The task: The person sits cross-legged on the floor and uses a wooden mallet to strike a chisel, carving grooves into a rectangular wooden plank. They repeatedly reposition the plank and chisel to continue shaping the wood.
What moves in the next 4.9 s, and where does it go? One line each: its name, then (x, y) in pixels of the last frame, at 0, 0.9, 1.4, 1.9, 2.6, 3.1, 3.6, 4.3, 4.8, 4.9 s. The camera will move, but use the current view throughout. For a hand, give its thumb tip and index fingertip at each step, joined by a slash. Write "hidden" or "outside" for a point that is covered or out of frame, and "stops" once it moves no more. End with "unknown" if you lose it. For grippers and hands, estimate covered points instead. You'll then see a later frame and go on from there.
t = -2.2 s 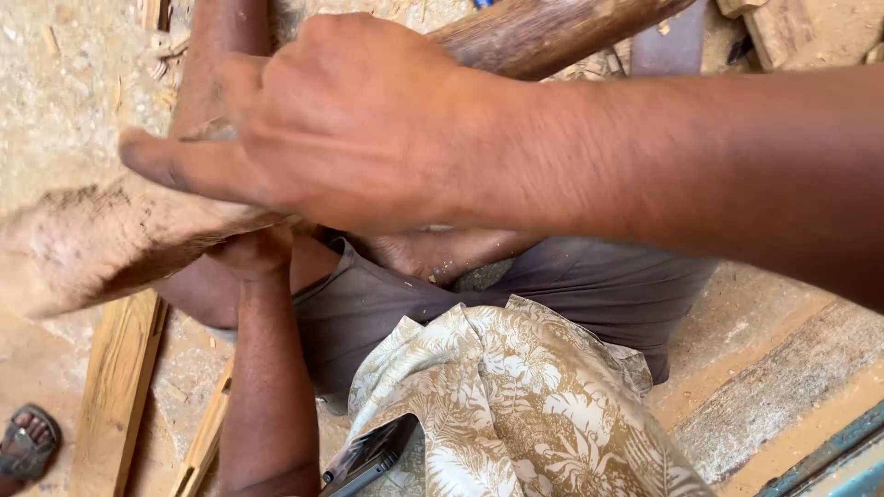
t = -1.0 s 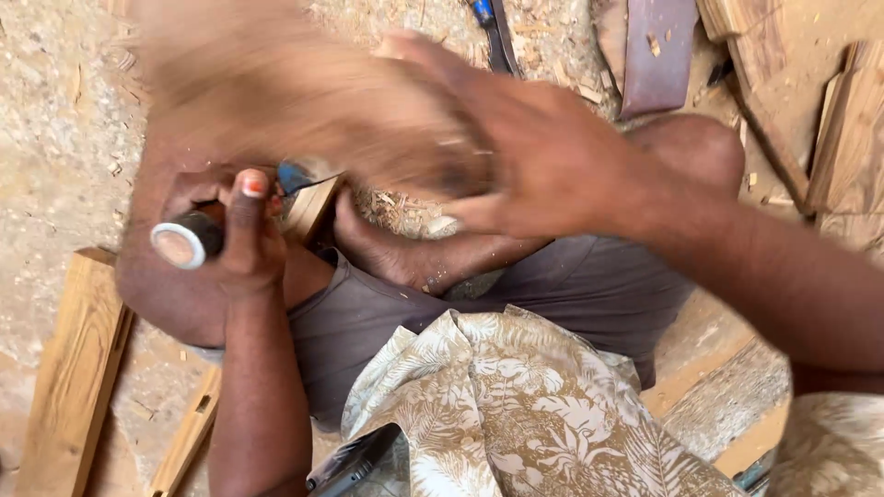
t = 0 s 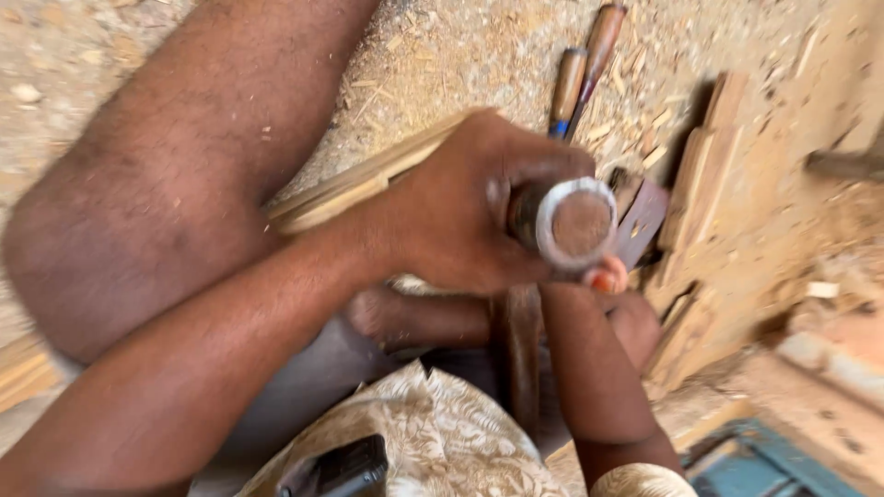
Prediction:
wide chisel with blue neck and metal ring: (546, 217) (512, 196) (511, 194) (522, 200) (514, 186) (520, 192) (434, 186) (437, 189) (444, 187) (510, 215)
left hand: (602, 290)/(595, 233) (549, 238)/(534, 203) (548, 234)/(533, 199) (573, 245)/(563, 201) (574, 248)/(572, 191) (566, 239)/(558, 212) (581, 219)/(554, 194) (578, 237)/(554, 203) (575, 235)/(561, 210) (578, 227)/(558, 212)
right hand: (513, 197)/(542, 146) (504, 194)/(525, 155) (502, 190)/(518, 158) (519, 182)/(532, 155) (670, 166)/(675, 125) (443, 205)/(440, 163) (436, 197)/(428, 159) (505, 246)/(475, 195) (432, 212)/(411, 160) (461, 223)/(440, 176)

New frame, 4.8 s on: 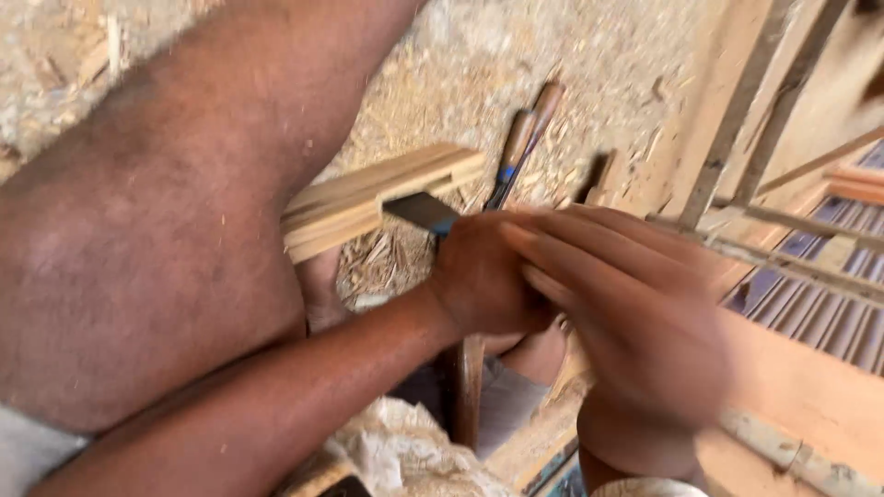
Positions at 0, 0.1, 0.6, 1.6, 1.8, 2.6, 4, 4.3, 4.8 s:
wide chisel with blue neck and metal ring: (449, 224) (503, 255) (439, 210) (550, 201) (519, 186) (502, 159) (548, 185) (551, 190) (546, 196)
left hand: (570, 278)/(557, 256) (564, 271)/(546, 257) (561, 268)/(546, 233) (608, 234)/(592, 216) (587, 220)/(540, 217) (566, 198)/(520, 187) (595, 210)/(581, 197) (599, 223)/(580, 201) (603, 225)/(560, 222)
right hand: (516, 259)/(501, 211) (514, 267)/(499, 224) (513, 263)/(493, 230) (675, 273)/(643, 241) (662, 268)/(641, 239) (524, 183)/(525, 172) (543, 230)/(542, 217) (563, 220)/(559, 209) (646, 199)/(641, 178)

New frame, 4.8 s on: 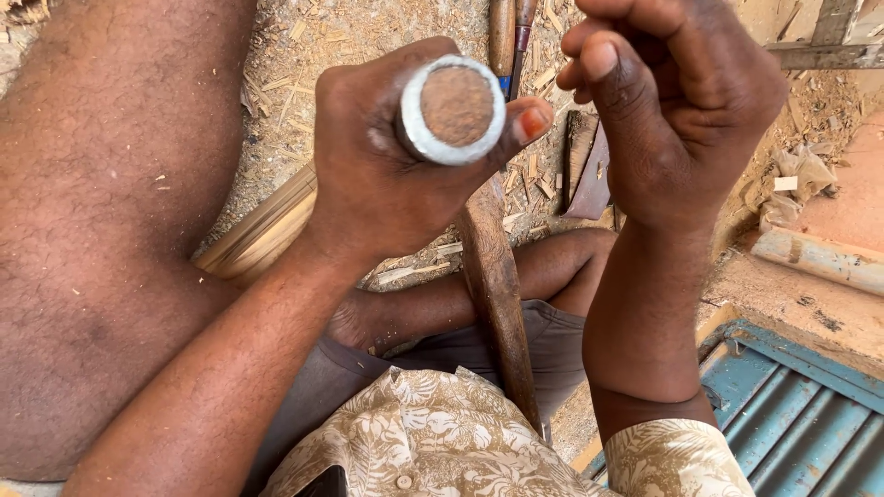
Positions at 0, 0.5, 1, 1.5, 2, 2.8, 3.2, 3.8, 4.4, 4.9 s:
wide chisel with blue neck and metal ring: (446, 113) (481, 136) (384, 154) (467, 154) (483, 153) (398, 141) (409, 141) (366, 141) hidden hidden
left hand: (540, 125)/(487, 140) (560, 153)/(526, 138) (581, 149)/(545, 120) (582, 161)/(551, 154) (588, 165)/(567, 161) (565, 160)/(535, 140) (564, 145)/(542, 110) (563, 148)/(538, 73) (618, 120)/(615, 17) unknown
right hand: (611, 56)/(604, 21) (453, 129)/(452, 78) (438, 143)/(418, 103) (518, 180)/(472, 122) (499, 163)/(469, 109) (427, 143)/(412, 115) (483, 145)/(457, 107) (441, 131)/(439, 99) (436, 110)/(430, 61) outside

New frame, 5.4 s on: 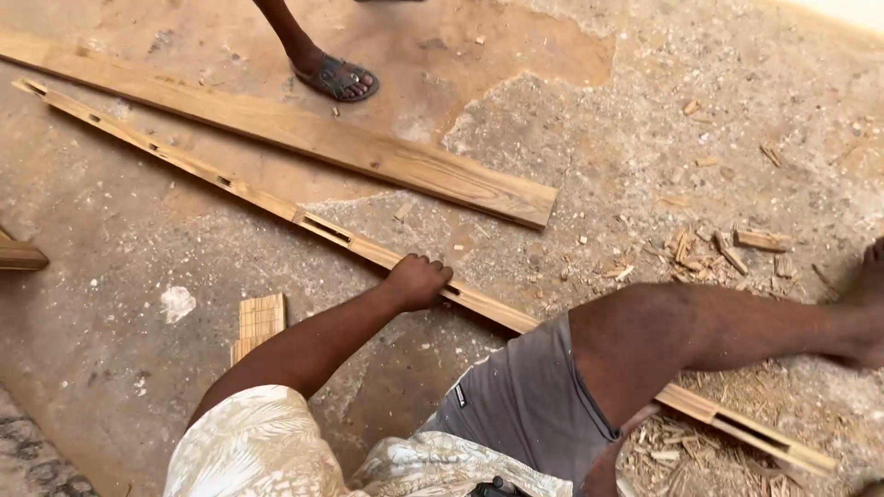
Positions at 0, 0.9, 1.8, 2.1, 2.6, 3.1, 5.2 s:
long narrow wooden plank with mortise slots: (373, 251) (493, 309) (501, 330) (516, 334) (524, 344) (517, 332) (433, 275)
left hand: (449, 299)/(446, 276) (416, 321)/(433, 275) (426, 308)/(440, 284) (429, 312)/(449, 268) (434, 326)/(420, 298) (430, 337)/(439, 308) (395, 202)/(395, 163)

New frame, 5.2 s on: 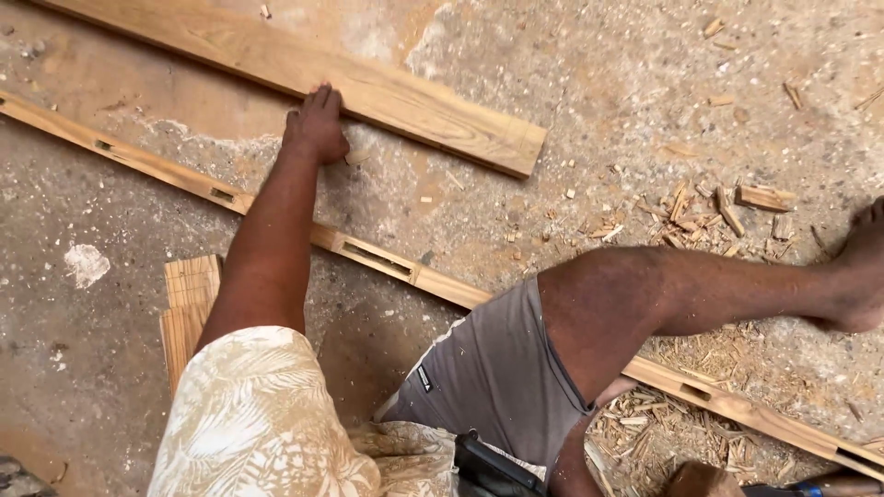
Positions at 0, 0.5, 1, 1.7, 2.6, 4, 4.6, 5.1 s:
wooden club mallet: (702, 482) (702, 482) (702, 482) (702, 482) (702, 482) hidden outside outside
narrow chisel with long brown handle: hidden hidden hidden outside outside (781, 457) outside outside
left hand: (338, 140)/(336, 85) (176, 87)/(64, 45) (609, 217)/(610, 154) outside outside outside outside outside

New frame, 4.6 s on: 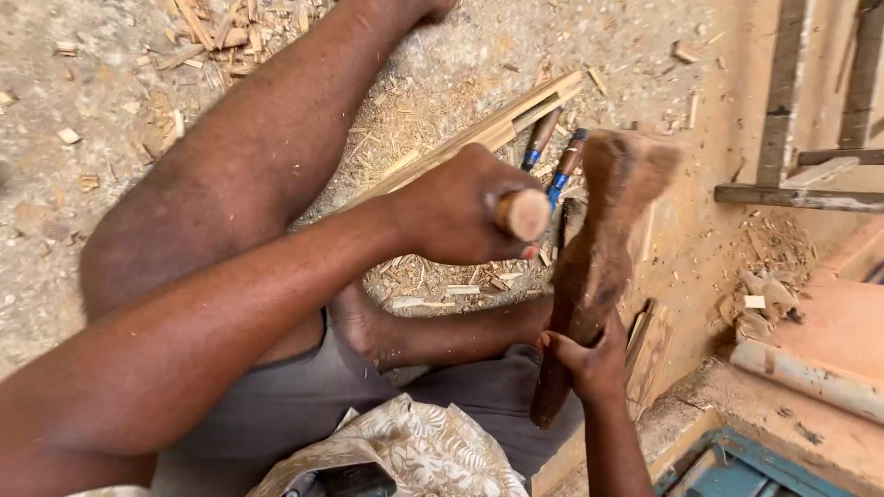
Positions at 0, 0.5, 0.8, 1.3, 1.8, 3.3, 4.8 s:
wooden club mallet: (601, 269) (715, 242) outside (630, 260) (806, 252) outside outside
narrow chisel with long brown handle: (508, 211) (514, 197) (513, 191) (496, 200) (551, 168) (490, 159) (499, 204)
left hand: (530, 252)/(527, 228) (526, 239)/(529, 221) (519, 237)/(524, 216) (518, 240)/(514, 219) (558, 206)/(556, 181) (510, 221)/(499, 189) (504, 249)/(517, 225)
right hand: (551, 332)/(571, 307) (615, 315)/(644, 284) outside (574, 324)/(607, 294) (801, 292)/(844, 250) (751, 284)/(830, 226) outside

